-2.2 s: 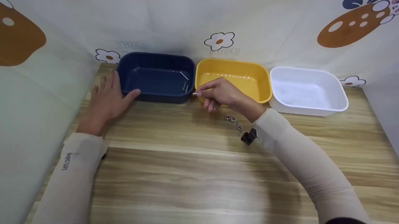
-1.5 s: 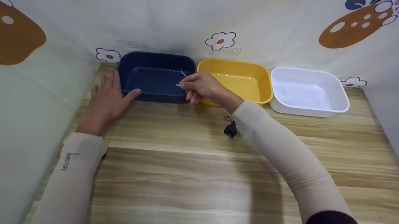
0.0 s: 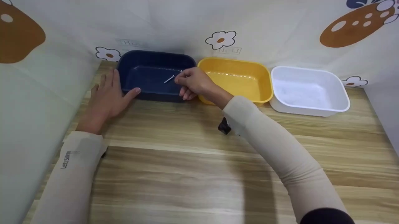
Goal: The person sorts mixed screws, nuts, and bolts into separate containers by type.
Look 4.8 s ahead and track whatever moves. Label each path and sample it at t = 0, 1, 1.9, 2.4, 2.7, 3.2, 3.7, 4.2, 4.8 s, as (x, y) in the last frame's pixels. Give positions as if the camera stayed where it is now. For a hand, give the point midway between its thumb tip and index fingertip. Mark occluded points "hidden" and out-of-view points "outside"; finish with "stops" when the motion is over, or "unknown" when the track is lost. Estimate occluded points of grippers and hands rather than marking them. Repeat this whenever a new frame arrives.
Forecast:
long silver bolt: (170, 79) (186, 85) (186, 85) hidden hidden hidden hidden hidden hidden
silver hex nut: (234, 119) (234, 119) (234, 119) (234, 119) (234, 119) (233, 118) (234, 118) (231, 116) (229, 97)
right hand: (172, 83) (191, 86) (221, 109) (229, 120) (230, 120) (229, 121) (228, 122) (226, 119) (225, 99)

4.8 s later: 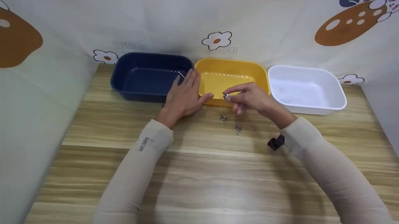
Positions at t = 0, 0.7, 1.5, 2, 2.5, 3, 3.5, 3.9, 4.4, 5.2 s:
silver hex nut: (226, 96) (232, 81) hidden hidden hidden hidden hidden hidden hidden hidden
right hand: (222, 99) (227, 83) (228, 86) (227, 91) (225, 102) (221, 118) (219, 121) (219, 121) (218, 121) (217, 114)

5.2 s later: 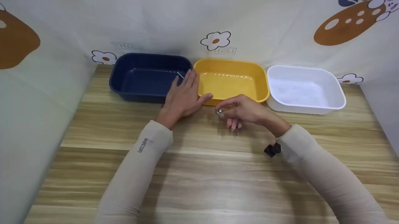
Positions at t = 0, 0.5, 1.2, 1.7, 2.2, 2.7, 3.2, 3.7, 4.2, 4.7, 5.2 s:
silver hex nut: (219, 111) (230, 85) (231, 86) (234, 91) stops
right hand: (217, 114) (225, 88) (229, 82) (230, 83) (231, 84) (232, 89) (231, 106) (232, 117) (231, 126) stops

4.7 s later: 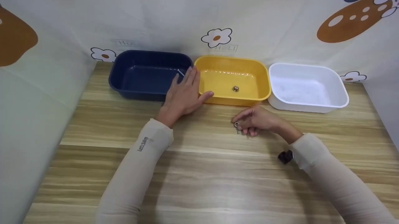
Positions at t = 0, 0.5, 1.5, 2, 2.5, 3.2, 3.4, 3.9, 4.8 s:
silver hex nut: (236, 124) (235, 123) (234, 113) (233, 97) (241, 83) (241, 96) stops
right hand: (232, 127) (231, 126) (229, 116) (229, 101) (237, 85) (243, 82) (244, 82) (247, 80) (288, 64)

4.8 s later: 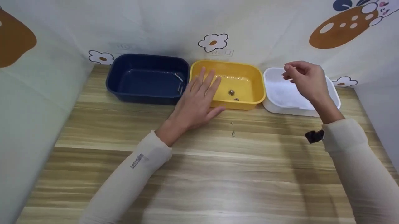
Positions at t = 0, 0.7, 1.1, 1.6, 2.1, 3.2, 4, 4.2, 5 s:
tiny silver screw: (233, 134) (233, 134) (233, 134) (234, 134) (236, 127) (235, 126) hidden hidden hidden
left hand: (220, 94) (236, 128) (233, 141) (233, 141) (229, 139) (227, 142) (265, 121) (272, 114) (284, 97)
right hand: (282, 68) (323, 87) (325, 91) (324, 93) stops

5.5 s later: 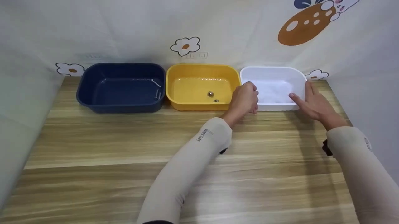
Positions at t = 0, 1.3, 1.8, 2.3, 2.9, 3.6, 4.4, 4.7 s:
left hand: (255, 95) (236, 106) (221, 125) (214, 134) (212, 137) (213, 135) (223, 133) (232, 124)

